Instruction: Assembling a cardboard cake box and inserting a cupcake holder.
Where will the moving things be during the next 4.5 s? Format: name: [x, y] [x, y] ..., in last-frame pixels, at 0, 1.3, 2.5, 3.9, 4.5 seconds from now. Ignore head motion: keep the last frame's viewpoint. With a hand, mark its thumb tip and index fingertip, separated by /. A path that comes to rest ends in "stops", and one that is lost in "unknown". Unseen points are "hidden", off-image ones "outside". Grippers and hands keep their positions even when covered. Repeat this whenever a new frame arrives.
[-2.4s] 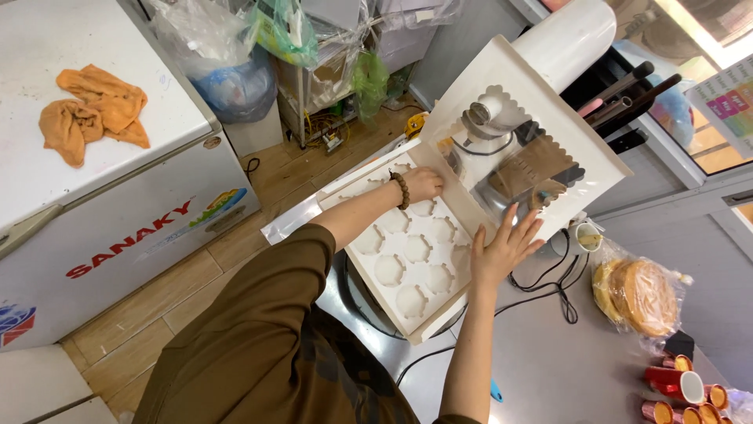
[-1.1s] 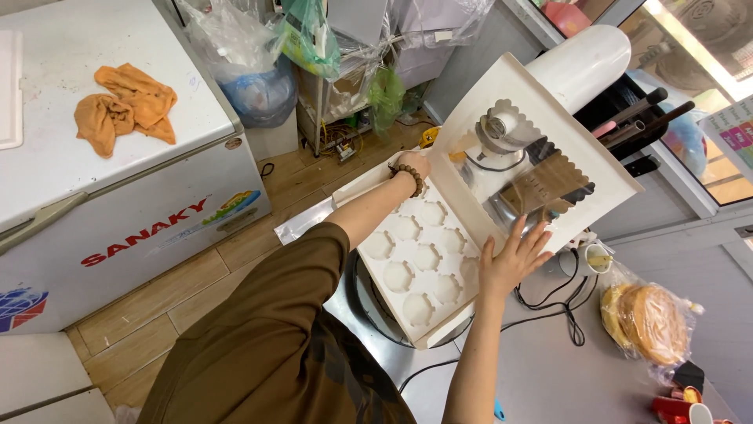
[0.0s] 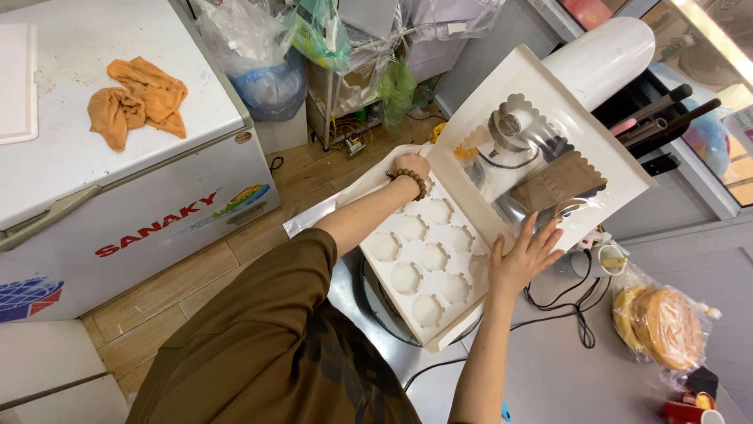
left hand: [416, 178]/[414, 176] [430, 181]/[429, 179] [378, 203]/[375, 199] [360, 219]/[353, 219] [369, 214]/[362, 210]

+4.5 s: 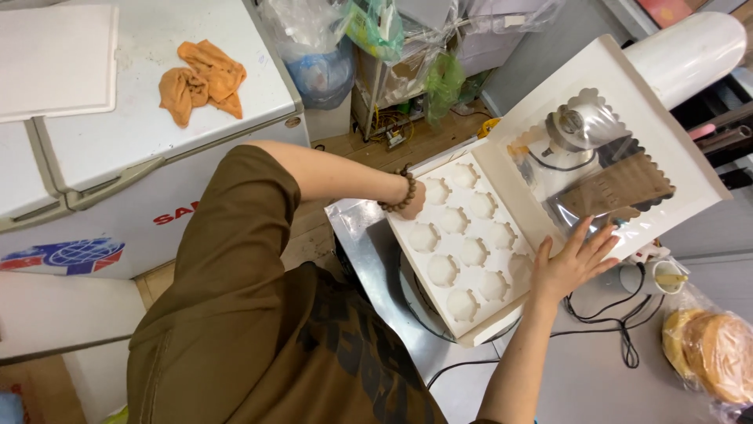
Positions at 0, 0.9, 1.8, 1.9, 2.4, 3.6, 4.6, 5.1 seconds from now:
left hand: [405, 211]/[398, 206] [439, 241]/[458, 234] [450, 250]/[449, 249] [453, 249]/[452, 246] [478, 281]/[491, 273] [480, 280]/[491, 284] [490, 251]/[492, 252] [518, 229]/[522, 221]
right hand: [548, 240]/[588, 217] [562, 242]/[599, 224] [515, 266]/[533, 253] [515, 266]/[532, 253] [531, 270]/[539, 255] [537, 269]/[541, 253] stops

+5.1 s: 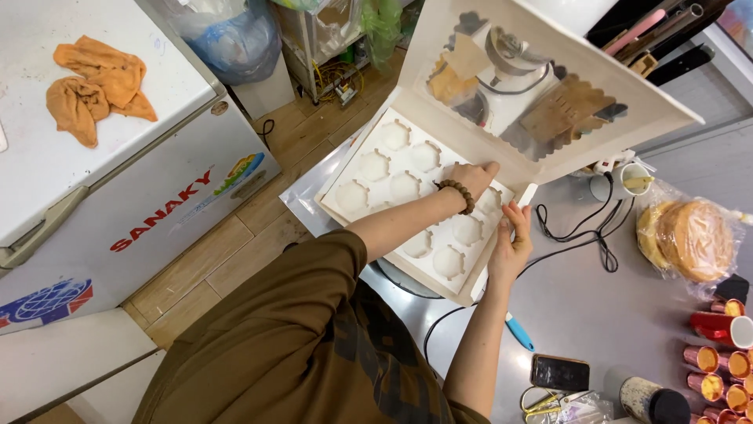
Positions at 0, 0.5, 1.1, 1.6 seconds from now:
left hand: [482, 180]/[484, 171] [497, 192]/[494, 190] [507, 207]/[505, 201] [492, 198]/[491, 197]

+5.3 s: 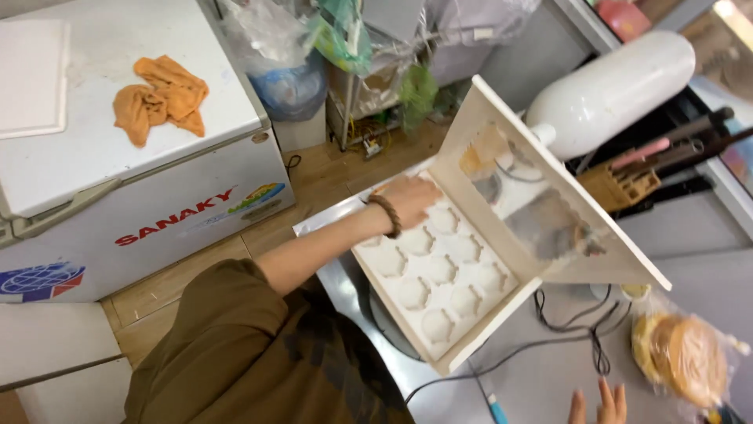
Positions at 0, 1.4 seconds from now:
left hand: [423, 212]/[436, 198] [369, 229]/[372, 198]

